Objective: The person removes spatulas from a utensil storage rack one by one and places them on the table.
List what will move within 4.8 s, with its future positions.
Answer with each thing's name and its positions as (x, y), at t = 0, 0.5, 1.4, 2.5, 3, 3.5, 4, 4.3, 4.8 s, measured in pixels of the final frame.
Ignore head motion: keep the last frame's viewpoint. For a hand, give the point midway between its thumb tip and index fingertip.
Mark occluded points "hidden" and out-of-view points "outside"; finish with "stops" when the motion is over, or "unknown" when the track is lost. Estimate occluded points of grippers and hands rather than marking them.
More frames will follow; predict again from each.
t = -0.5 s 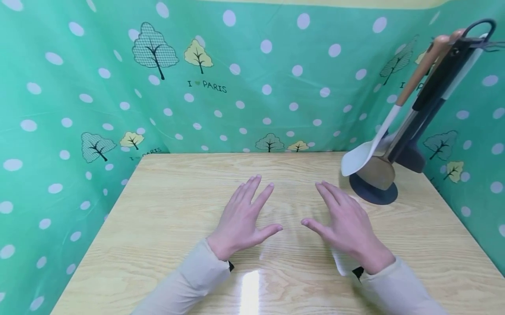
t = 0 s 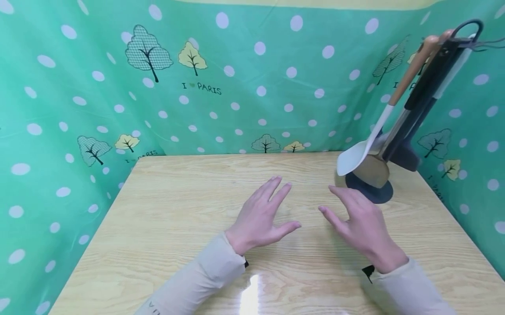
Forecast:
left hand: (293, 205) (315, 201) (356, 181) (383, 164) (383, 150) (383, 151) (393, 149) (390, 146) (394, 148)
right hand: (324, 199) (347, 193) (386, 174) (398, 155) (399, 152) (397, 151) (394, 151) stops

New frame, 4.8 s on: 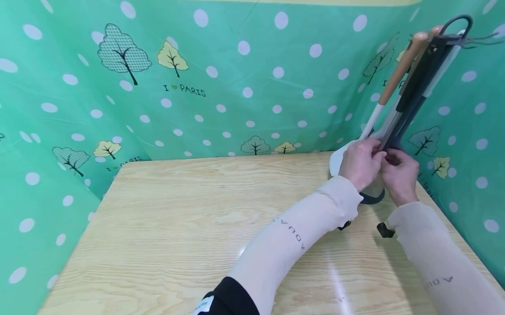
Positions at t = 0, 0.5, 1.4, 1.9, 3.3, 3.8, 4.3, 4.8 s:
black utensil rack with hanging utensils: (401, 125) (402, 126) (399, 126) (392, 127) (377, 128) (372, 130) (368, 130) (362, 130)
metal spatula with black handle: (395, 119) (392, 119) (386, 119) (379, 120) (362, 122) (355, 123) (350, 124) (344, 125)
left hand: (384, 149) (379, 150) (371, 149) (364, 151) (349, 153) (343, 154) (338, 156) (332, 156)
right hand: (382, 152) (379, 152) (376, 154) (371, 155) (357, 157) (353, 159) (348, 160) (343, 161)

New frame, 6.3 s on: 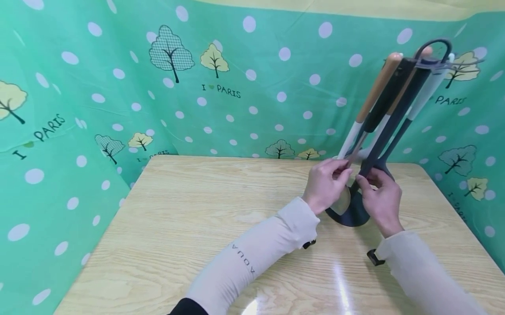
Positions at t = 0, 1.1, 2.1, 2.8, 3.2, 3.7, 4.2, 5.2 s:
black utensil rack with hanging utensils: (383, 142) (375, 143) (368, 143) (363, 143) (361, 144) (358, 144) (354, 144) (349, 144)
metal spatula with black handle: (364, 136) (356, 138) (349, 140) (344, 140) (341, 140) (338, 141) (334, 141) (328, 142)
left hand: (350, 167) (343, 169) (337, 170) (332, 170) (330, 171) (328, 171) (323, 171) (318, 172)
right hand: (360, 173) (354, 175) (349, 176) (345, 176) (343, 176) (340, 177) (336, 178) (331, 179)

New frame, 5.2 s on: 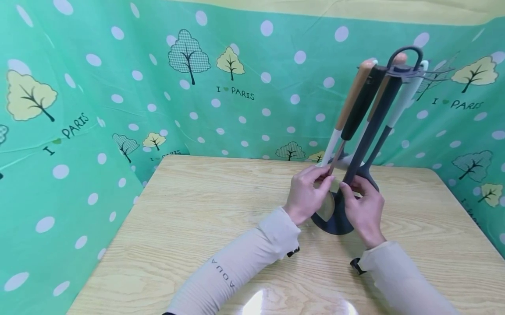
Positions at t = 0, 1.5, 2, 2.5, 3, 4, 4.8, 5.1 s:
metal spatula with black handle: (343, 144) (333, 144) (333, 144) (333, 144) (333, 144) (332, 142) (326, 144) (321, 147)

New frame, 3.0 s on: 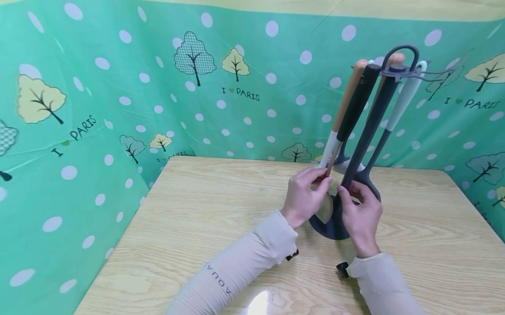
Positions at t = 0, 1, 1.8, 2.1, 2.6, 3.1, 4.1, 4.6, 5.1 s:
metal spatula with black handle: (339, 145) (338, 143) (332, 145) (327, 148) (325, 160) (319, 170) (273, 177) (248, 176) (224, 170)
left hand: (330, 176) (330, 174) (327, 177) (324, 180) (320, 191) (313, 199) (266, 210) (241, 210) (218, 205)

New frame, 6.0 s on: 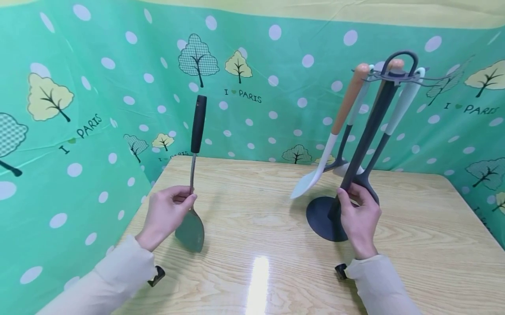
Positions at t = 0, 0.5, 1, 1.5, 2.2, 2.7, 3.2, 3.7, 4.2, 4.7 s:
metal spatula with black handle: (193, 163) (183, 167) (173, 170) (170, 176) (164, 184) (161, 190) (161, 195) (162, 197) (162, 201) (164, 203)
left hand: (191, 195) (179, 194) (167, 193) (163, 197) (155, 204) (150, 210) (148, 213) stops

